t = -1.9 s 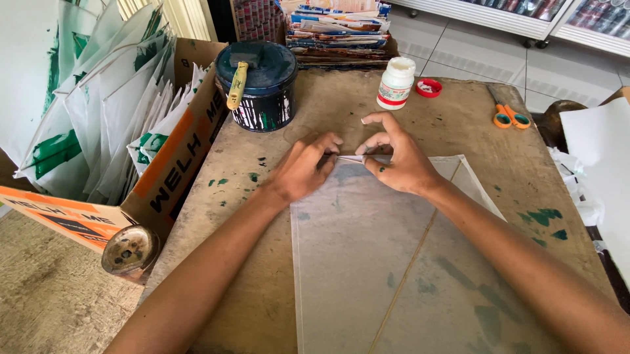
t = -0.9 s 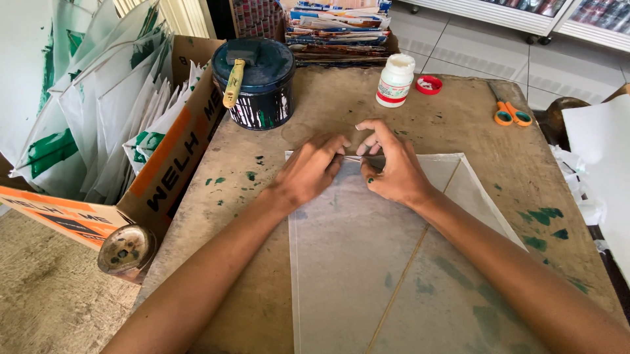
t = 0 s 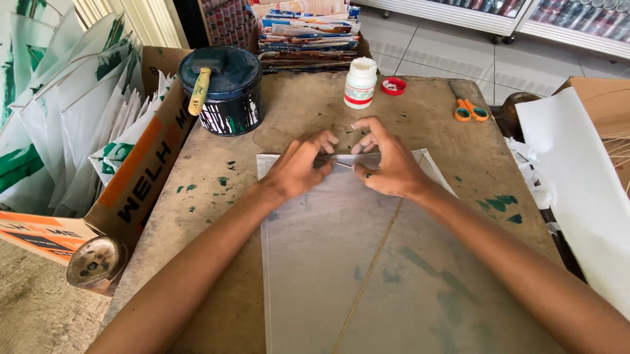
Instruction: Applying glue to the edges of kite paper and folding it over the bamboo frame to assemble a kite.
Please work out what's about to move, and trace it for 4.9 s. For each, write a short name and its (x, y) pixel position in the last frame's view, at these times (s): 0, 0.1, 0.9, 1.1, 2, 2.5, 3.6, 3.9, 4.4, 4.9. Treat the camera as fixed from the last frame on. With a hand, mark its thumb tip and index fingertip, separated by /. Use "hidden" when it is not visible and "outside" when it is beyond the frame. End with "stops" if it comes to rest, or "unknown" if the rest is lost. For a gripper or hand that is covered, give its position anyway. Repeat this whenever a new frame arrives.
left hand: (332, 164)/(335, 146) (334, 164)/(338, 145) (356, 164)/(362, 145) (363, 164)/(370, 143) (360, 167)/(371, 144) (361, 165)/(372, 146) (363, 165)/(374, 148) (389, 166)/(396, 145) (389, 168)/(400, 150) (390, 167)/(400, 150)
right hand: (359, 168)/(353, 127) (364, 172)/(357, 129) (383, 164)/(373, 125) (388, 165)/(379, 130) (384, 157)/(376, 132) (384, 159)/(378, 134) (403, 167)/(396, 135) (406, 171)/(405, 133) (415, 169)/(412, 133) (444, 160)/(422, 125)

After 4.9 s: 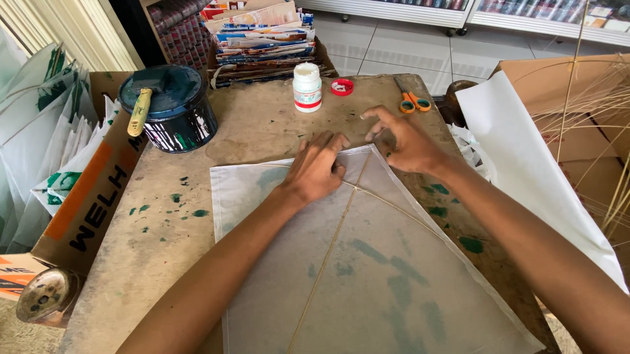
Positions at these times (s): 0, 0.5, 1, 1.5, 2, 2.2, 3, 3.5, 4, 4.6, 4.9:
white paper kite with bamboo frame: (327, 265) (325, 265) (328, 263) (328, 263) (326, 264) (326, 264) (326, 263) (326, 264) (326, 265) (323, 268) (304, 278)
left hand: (339, 165)/(346, 148) (341, 165)/(349, 146) (353, 164)/(367, 136) (352, 164)/(365, 137) (353, 166)/(367, 139) (353, 165)/(367, 139) (352, 165)/(365, 141) (350, 172)/(356, 168) (340, 184)/(339, 183) (341, 184)/(343, 182) (381, 171)/(400, 170)
right hand: (386, 153)/(361, 122) (377, 147)/(360, 121) (379, 149)/(362, 118) (379, 147)/(360, 121) (378, 149)/(360, 118) (380, 151)/(362, 119) (379, 149)/(362, 116) (386, 149)/(369, 119) (397, 165)/(378, 129) (383, 161)/(375, 136) (381, 150)/(374, 120)

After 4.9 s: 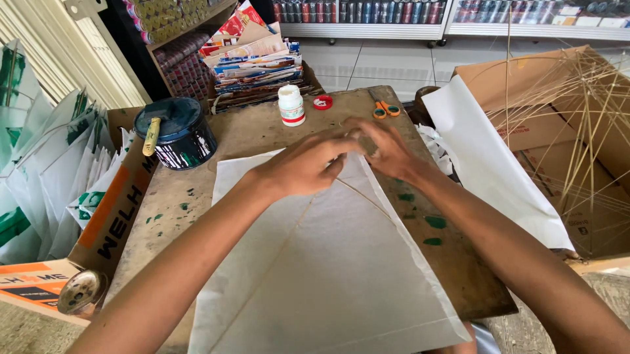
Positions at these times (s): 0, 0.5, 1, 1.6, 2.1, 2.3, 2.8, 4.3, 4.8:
white paper kite with bamboo frame: (295, 254) (290, 260) (272, 218) (226, 169) (262, 98) (226, 68) (268, 67) (284, 96) (281, 103)
left hand: (346, 157)/(360, 156) (360, 186)/(364, 191) (377, 181)/(376, 186) (350, 196)/(344, 196) (348, 79)/(351, 75) (384, 112)/(399, 101) (426, 100)/(418, 112) (314, 184)/(347, 164) (313, 187)/(343, 163)
right hand: (354, 146)/(344, 122) (345, 165)/(343, 115) (341, 154)/(346, 116) (342, 160)/(346, 110) (345, 168)/(340, 119) (339, 170)/(349, 145) (338, 175)/(360, 153) (348, 167)/(351, 121) (330, 169)/(332, 137)

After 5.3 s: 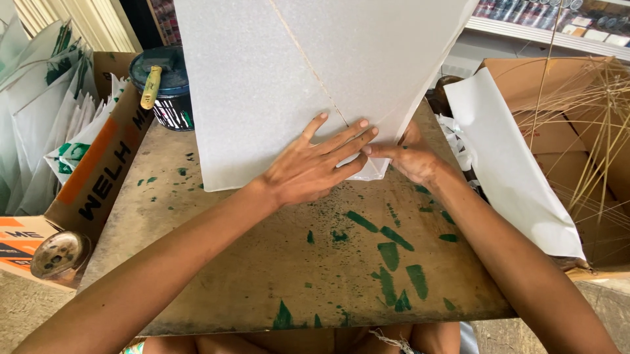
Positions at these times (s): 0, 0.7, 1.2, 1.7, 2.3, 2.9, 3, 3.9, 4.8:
white paper kite with bamboo frame: (307, 77) (309, 80) (302, 87) (299, 104) (297, 125) stops
left hand: (328, 180)/(365, 157) (325, 185)/(356, 169) (324, 190)/(357, 171) (324, 202)/(350, 179) (323, 210)/(346, 186) (327, 209)/(328, 201) (327, 210)/(328, 201) (320, 200)/(327, 197) (315, 204)/(323, 199)
right hand: (362, 152)/(366, 124) (361, 150)/(364, 126) (359, 151)/(360, 129) (351, 162)/(353, 132) (364, 164)/(381, 125) (356, 208)/(343, 183) (356, 204)/(342, 179) (349, 192)/(342, 187) (353, 197)/(349, 182)

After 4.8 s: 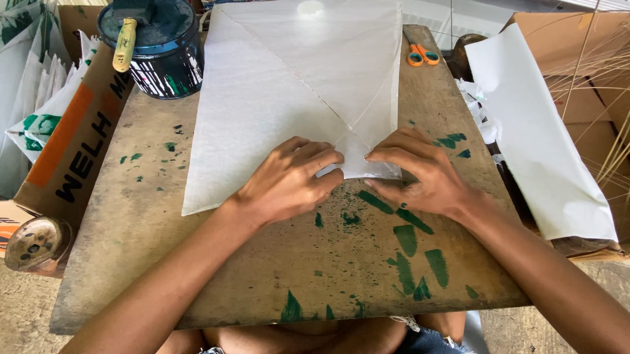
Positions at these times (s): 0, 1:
left hand: (325, 184)/(335, 179) (348, 185)/(357, 181)

